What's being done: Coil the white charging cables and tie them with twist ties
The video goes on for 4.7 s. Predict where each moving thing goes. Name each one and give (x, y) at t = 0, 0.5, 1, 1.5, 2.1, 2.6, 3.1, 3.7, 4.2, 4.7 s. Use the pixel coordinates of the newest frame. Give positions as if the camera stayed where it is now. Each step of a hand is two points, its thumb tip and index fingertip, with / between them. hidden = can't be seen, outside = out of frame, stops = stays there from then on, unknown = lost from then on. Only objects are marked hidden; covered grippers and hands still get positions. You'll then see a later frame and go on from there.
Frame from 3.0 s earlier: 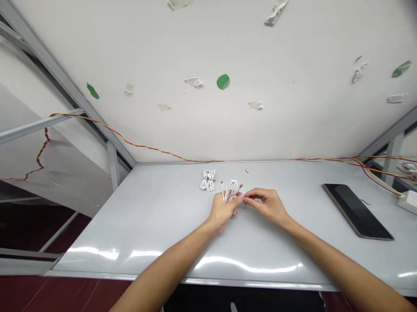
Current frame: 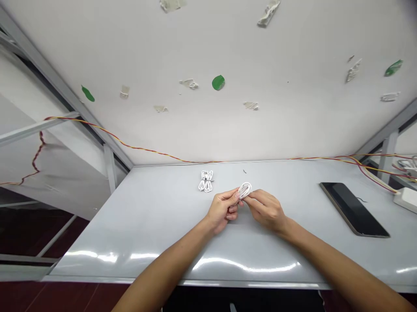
white charging cable: (242, 192) (242, 195) (232, 185) (242, 193) (245, 198) (245, 201) (241, 198) (239, 201) stops
left hand: (242, 193)/(245, 193) (242, 193)/(245, 199) (233, 187)/(235, 190) (242, 193)/(238, 205) (242, 197)/(247, 206) (246, 205)/(249, 205) (243, 195)/(247, 197) (245, 202)/(249, 198) (242, 202)/(247, 204) (245, 205)/(247, 202)
right hand: (251, 200)/(239, 201) (249, 203)/(237, 206) (248, 198)/(243, 200) (248, 202)/(240, 205) (246, 199)/(242, 192) (248, 199)/(240, 196) stops

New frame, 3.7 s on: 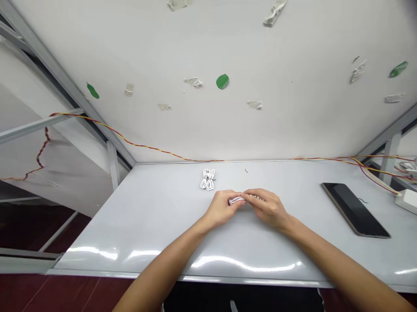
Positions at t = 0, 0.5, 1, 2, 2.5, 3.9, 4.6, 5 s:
right hand: (254, 198)/(240, 196) (250, 200)/(241, 200) (249, 200)/(241, 197) stops

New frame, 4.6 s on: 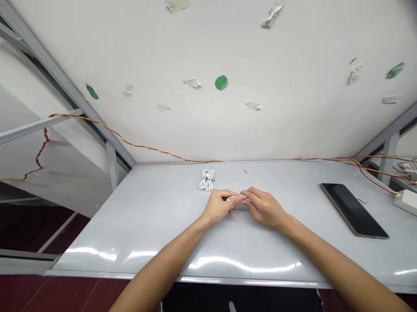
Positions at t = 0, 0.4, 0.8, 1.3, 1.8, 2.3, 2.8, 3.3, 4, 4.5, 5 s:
white charging cable: (239, 198) (239, 200) (239, 202) (239, 202) (256, 181) (271, 180) (273, 180) (279, 184) stops
white charging cable: (210, 180) (210, 180) (210, 180) (210, 180) (210, 180) (211, 178) (225, 183) (243, 193) (242, 195) (241, 194) (242, 191)
black twist tie: (240, 202) (240, 202) (240, 202) (240, 202) hidden hidden hidden (279, 184) stops
black twist tie: (212, 180) (212, 180) (212, 180) (212, 180) (212, 180) (212, 181) (225, 187) (242, 196) stops
left hand: (245, 197)/(246, 200) (245, 199)/(246, 202) (244, 197)/(243, 203) (244, 197)/(243, 204) (217, 183)/(216, 181) (212, 187)/(208, 184) (224, 189)/(224, 190) (244, 199)/(244, 197) (234, 196)/(239, 198) (234, 197)/(237, 199) (240, 196)/(241, 201)
right hand: (245, 201)/(240, 197) (245, 202)/(243, 202) (243, 204)/(240, 200) (244, 204)/(239, 200) (260, 185)/(259, 184) (275, 184)/(277, 189) (263, 178)/(262, 176) (243, 194)/(244, 197) (243, 201)/(245, 195) (245, 194)/(239, 195) (245, 196)/(235, 190)

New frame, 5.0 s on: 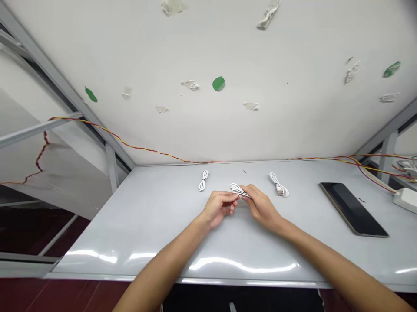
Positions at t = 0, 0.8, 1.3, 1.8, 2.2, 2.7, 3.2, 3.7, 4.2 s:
white charging cable: (240, 192) (246, 186) (239, 194) (251, 185) (246, 193) (242, 200) (259, 185) (262, 183) (262, 183)
white charging cable: (203, 180) (203, 180) (203, 180) (203, 180) (203, 180) (203, 180) (203, 180) (198, 179) (216, 183)
black twist tie: (240, 195) (248, 187) (241, 195) (223, 181) (225, 182) (229, 183) (230, 184) (228, 181) (245, 175)
black twist tie: (203, 179) (203, 179) (203, 179) (203, 179) (203, 179) (203, 179) (203, 179) (212, 181) (221, 183)
left hand: (240, 197)/(241, 202) (235, 188)/(234, 194) (239, 199)/(242, 200) (222, 185)/(224, 189) (237, 196)/(241, 186) (240, 197)/(242, 192) (227, 192)/(228, 189) (211, 185)/(209, 174) (221, 186)/(223, 180)
right hand: (244, 197)/(234, 191) (255, 194)/(244, 180) (250, 202)/(236, 186) (248, 188)/(243, 189) (245, 198)/(242, 189) (242, 200)/(239, 191) (253, 185)/(255, 188) (232, 206)/(226, 189) (238, 199)/(237, 186)

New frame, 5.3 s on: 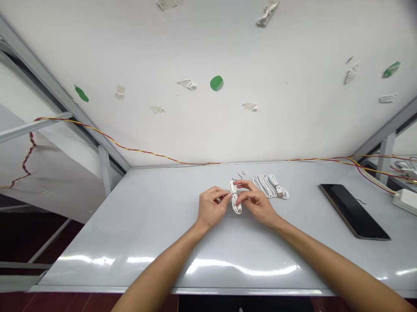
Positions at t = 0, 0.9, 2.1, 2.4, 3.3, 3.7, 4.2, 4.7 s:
white charging cable: (235, 197) (231, 196) (238, 188) (249, 181) (239, 194) (235, 199) (236, 201) (237, 187)
black twist tie: (233, 193) hidden (234, 188) (224, 180) hidden hidden hidden hidden
left hand: (231, 195)/(234, 197) (231, 194)/(233, 195) (232, 191)/(228, 199) (224, 187)/(224, 194) (237, 195)/(241, 194) (237, 196)/(237, 191) (240, 200)/(239, 195) (220, 182)/(222, 181)
right hand: (239, 197)/(236, 204) (240, 198)/(231, 194) (246, 190)/(237, 187) (250, 181)/(250, 187) (240, 194)/(240, 184) (238, 197)/(233, 191) (235, 200)/(237, 196) (249, 181)/(248, 179)

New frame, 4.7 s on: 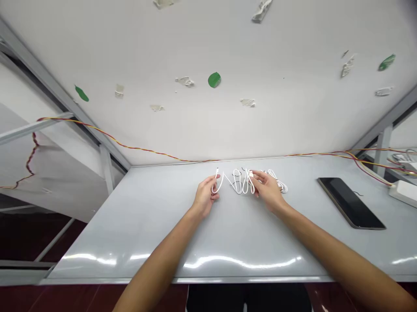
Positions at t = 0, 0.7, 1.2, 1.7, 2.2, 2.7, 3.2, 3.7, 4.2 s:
white charging cable: (236, 182) (237, 193) (236, 208) (232, 220) (233, 211) (229, 205) (229, 202) (229, 200) (231, 198)
left hand: (219, 178)/(221, 177) (235, 192)/(239, 191) (201, 190)/(201, 187) (143, 209)/(142, 205) (237, 196)/(238, 204) (243, 202)/(241, 197) (242, 208)/(236, 189) (245, 204)/(238, 194) (244, 203)/(239, 187)
right hand: (248, 177)/(247, 175) (240, 191)/(235, 188) (283, 182)/(280, 180) (342, 193)/(341, 193) (229, 201)/(231, 201) (243, 185)/(243, 183) (242, 187)/(245, 191) (237, 194)/(239, 195) (244, 196)/(238, 185)

